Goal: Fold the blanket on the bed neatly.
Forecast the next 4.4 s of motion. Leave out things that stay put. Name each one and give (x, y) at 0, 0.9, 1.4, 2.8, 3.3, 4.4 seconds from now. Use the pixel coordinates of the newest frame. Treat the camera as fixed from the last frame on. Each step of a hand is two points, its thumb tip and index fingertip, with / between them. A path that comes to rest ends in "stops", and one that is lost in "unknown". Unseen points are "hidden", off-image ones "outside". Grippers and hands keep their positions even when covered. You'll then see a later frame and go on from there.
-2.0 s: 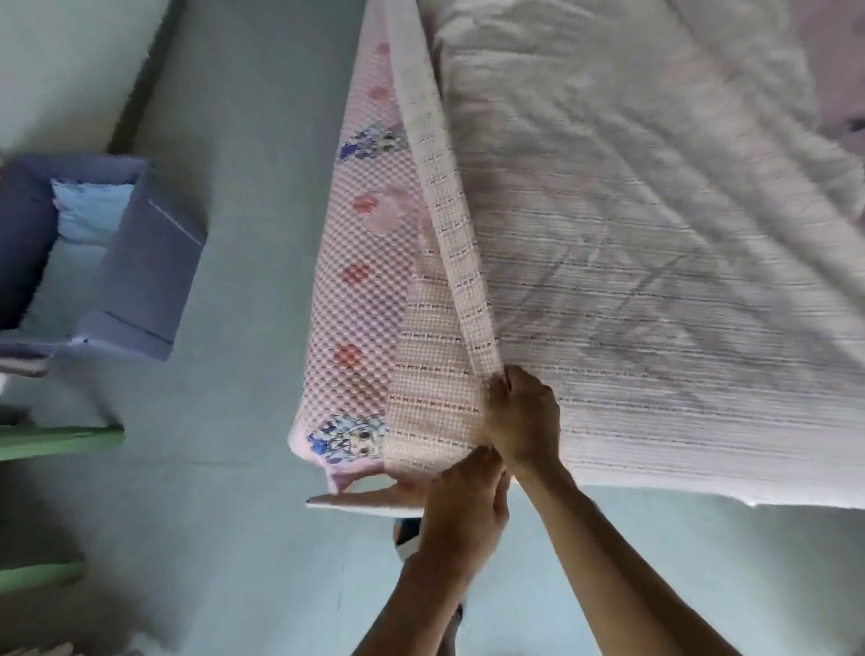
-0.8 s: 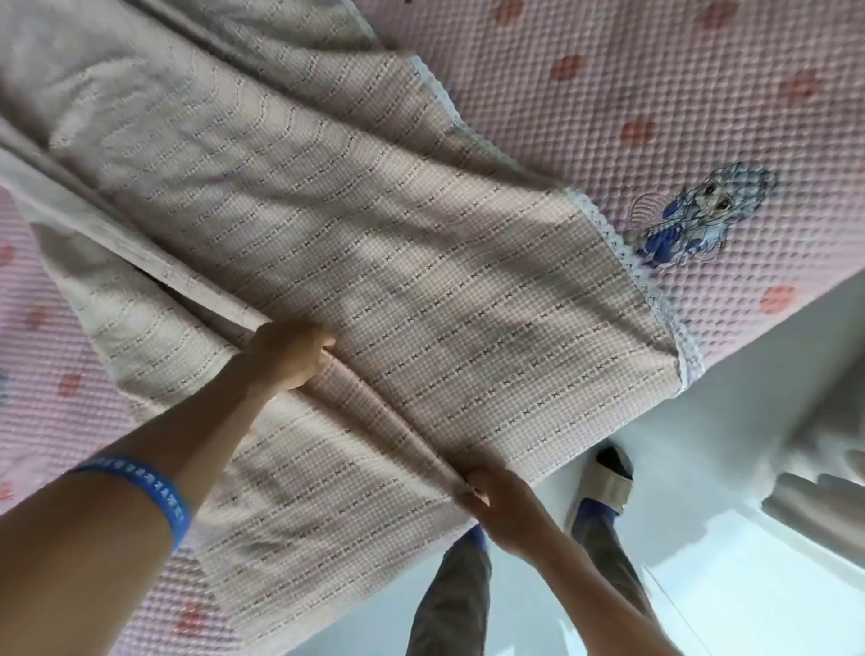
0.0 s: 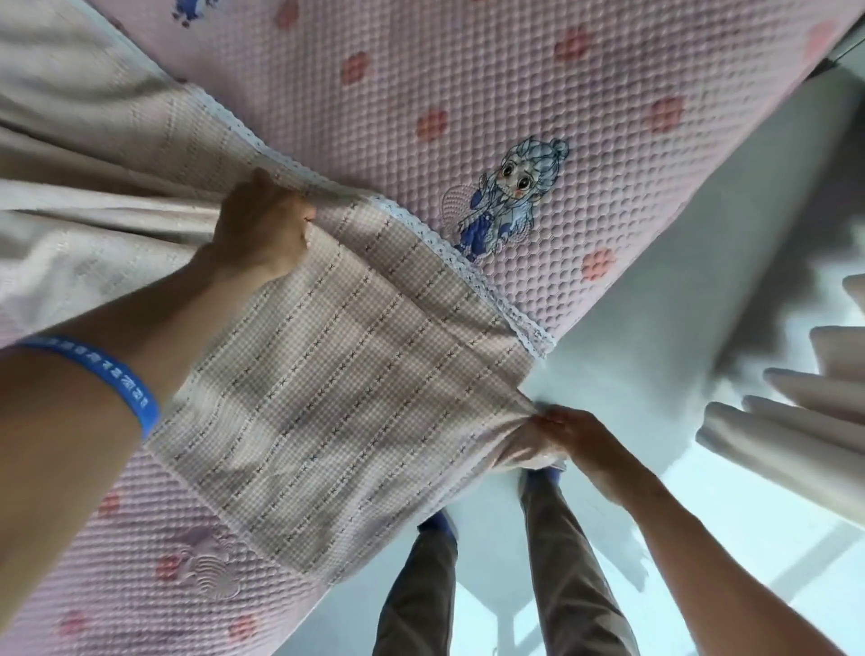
beige striped blanket with lace trim: (284, 345) (325, 336) (245, 279) outside stops
left hand: (298, 228)/(302, 232) (379, 204)/(377, 213) (397, 282)/(377, 256) unknown
right hand: (521, 420)/(524, 429) (554, 342)/(545, 335) (496, 349)/(492, 311) unknown

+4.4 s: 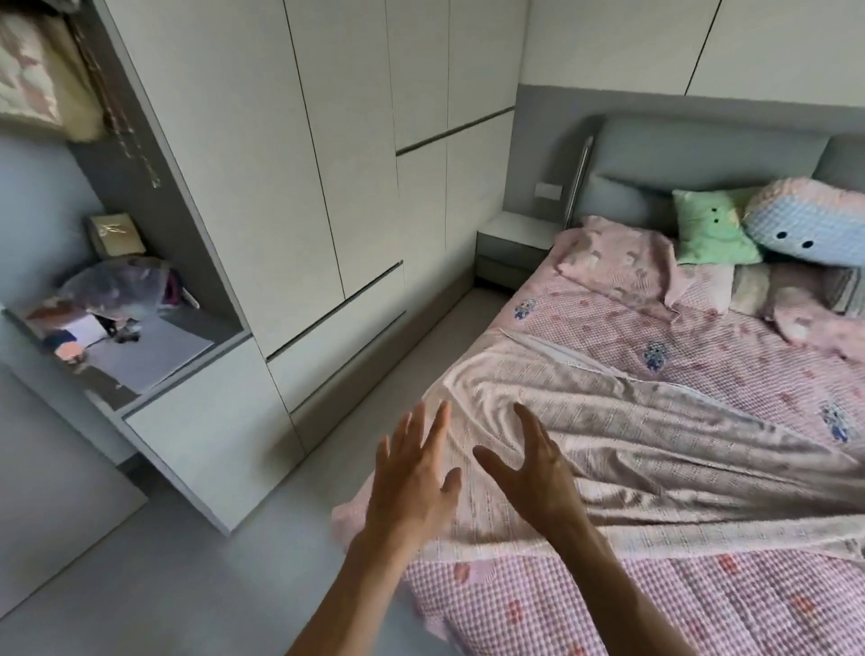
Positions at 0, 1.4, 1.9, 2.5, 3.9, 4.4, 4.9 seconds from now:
beige striped blanket with lace trim: (635, 453) (635, 453) (635, 453) (614, 458) (558, 412) (557, 415) (558, 399)
left hand: (463, 454)/(440, 390) (457, 262)/(472, 227) (509, 279)/(533, 264) (547, 336)/(557, 340) (525, 315)/(531, 310) (532, 320)/(529, 319) (539, 304)/(536, 302)
right hand: (476, 446)/(518, 400) (450, 250)/(490, 266) (514, 268)/(537, 289) (549, 336)/(549, 351) (488, 318)/(495, 319) (496, 320)/(491, 320) (507, 306)/(506, 308)

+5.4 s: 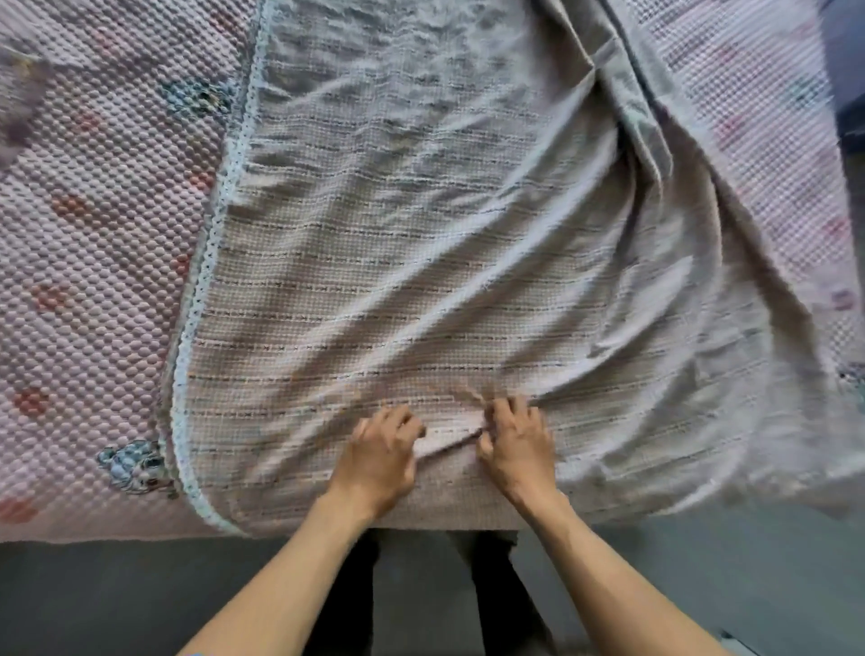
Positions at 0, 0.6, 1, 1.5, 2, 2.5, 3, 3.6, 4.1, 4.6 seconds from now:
beige striped blanket with lace trim: (466, 257) (532, 285) (558, 264) (534, 220) (442, 261) (424, 222) (416, 233) (400, 264) (413, 276) (418, 305)
left hand: (404, 467)/(415, 444) (709, 470)/(710, 453) (787, 424)/(777, 428) (595, 311)/(594, 329) (252, 401)/(251, 412) (230, 432)/(240, 444) (167, 428)/(181, 434) (238, 454)/(222, 439) (264, 525)/(253, 510) (225, 533)/(226, 537)
right hand: (485, 437)/(491, 418) (824, 442)/(829, 424) (855, 428)/(862, 445) (550, 571)/(553, 552) (435, 501)/(448, 499) (244, 284)/(219, 266) (181, 277)/(188, 278) (483, 415)/(516, 388) (524, 527)/(524, 518) (537, 572)/(535, 584)

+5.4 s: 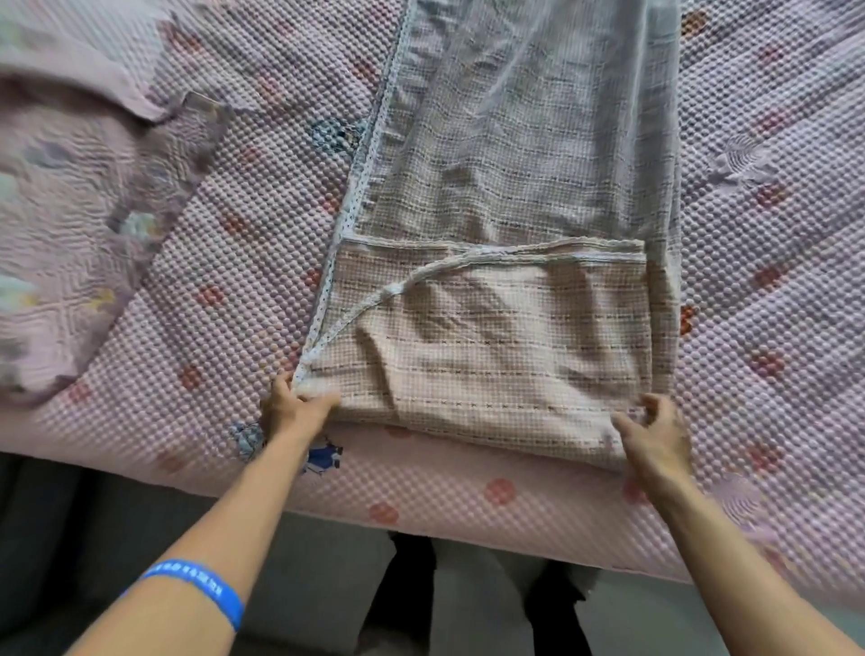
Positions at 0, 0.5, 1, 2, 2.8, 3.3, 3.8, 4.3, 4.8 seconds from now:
beige striped blanket with lace trim: (514, 223) (511, 229) (507, 237) (514, 286) (516, 246) (521, 245) (518, 253) (503, 255) (485, 279)
left hand: (344, 398)/(300, 377) (320, 382)/(308, 408) (312, 421)/(305, 420) (286, 461)/(305, 449) (376, 288)/(356, 286) (383, 283)/(381, 280) (376, 280)/(379, 293) (359, 300)/(353, 317) (335, 404)/(329, 410)
right hand: (611, 415)/(631, 404) (644, 399)/(644, 424) (636, 445)/(632, 440) (667, 496)/(680, 489) (483, 369)/(490, 331) (487, 368)/(492, 330) (489, 369)/(492, 337) (465, 365)/(463, 335) (600, 365)/(609, 358)

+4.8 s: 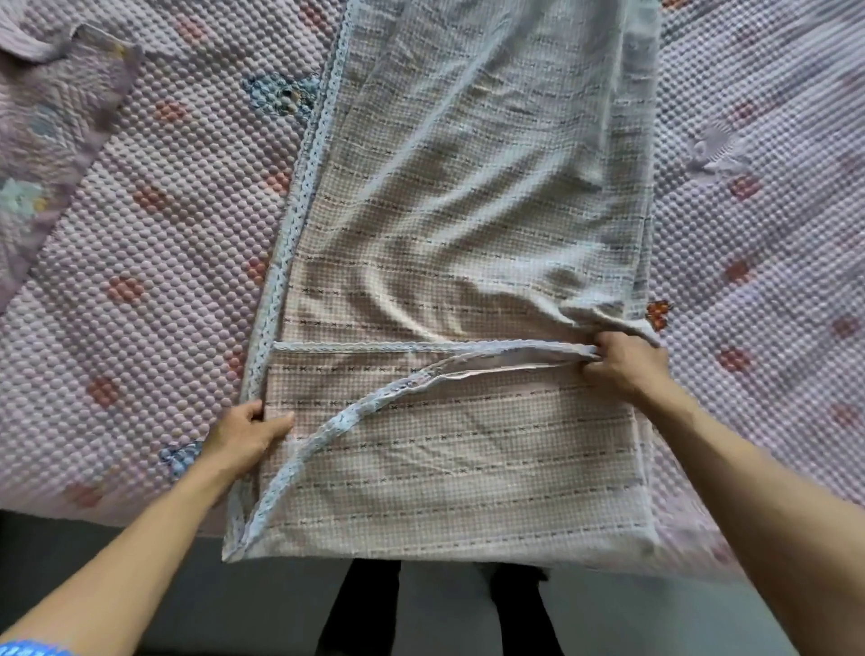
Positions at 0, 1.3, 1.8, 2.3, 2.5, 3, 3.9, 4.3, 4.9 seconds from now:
beige striped blanket with lace trim: (466, 271) (487, 243) (482, 186) (511, 68) (519, 27) outside outside outside (484, 92)
left hand: (295, 412)/(288, 418) (349, 203)/(338, 216) (340, 199)/(334, 205) (397, 48)/(385, 68) (389, 12)/(389, 32) outside outside (431, 72)/(419, 46) (444, 143)/(432, 113)
right hand: (586, 366)/(594, 357) (495, 361)/(502, 327) (497, 278)/(499, 271) (490, 162)/(530, 136) (493, 145)/(526, 131) (498, 77)/(514, 96) (500, 80)/(519, 94) (501, 64)/(521, 79) (594, 104)/(588, 97)

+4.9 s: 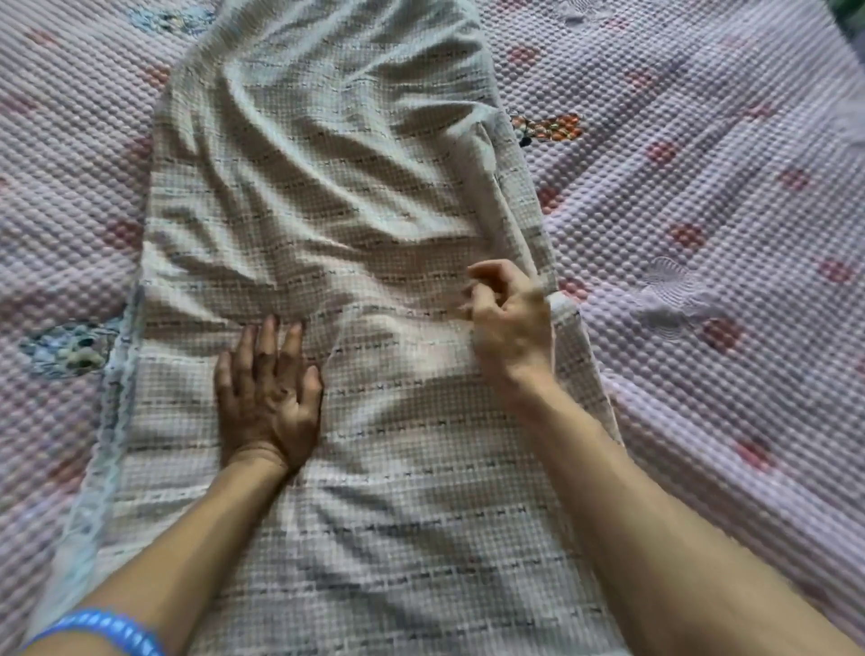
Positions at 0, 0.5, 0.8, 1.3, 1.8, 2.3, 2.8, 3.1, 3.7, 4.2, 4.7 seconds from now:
beige striped blanket with lace trim: (345, 304) (363, 388) (373, 435) (382, 561) (396, 623) outside outside outside (327, 637) outside outside
left hand: (310, 370)/(292, 329) (366, 532)/(331, 475) (417, 627)/(376, 540) outside outside outside outside outside outside outside outside
right hand: (491, 296)/(481, 288) (552, 412)/(597, 388) (548, 514)/(571, 499) outside outside outside outside outside outside outside outside

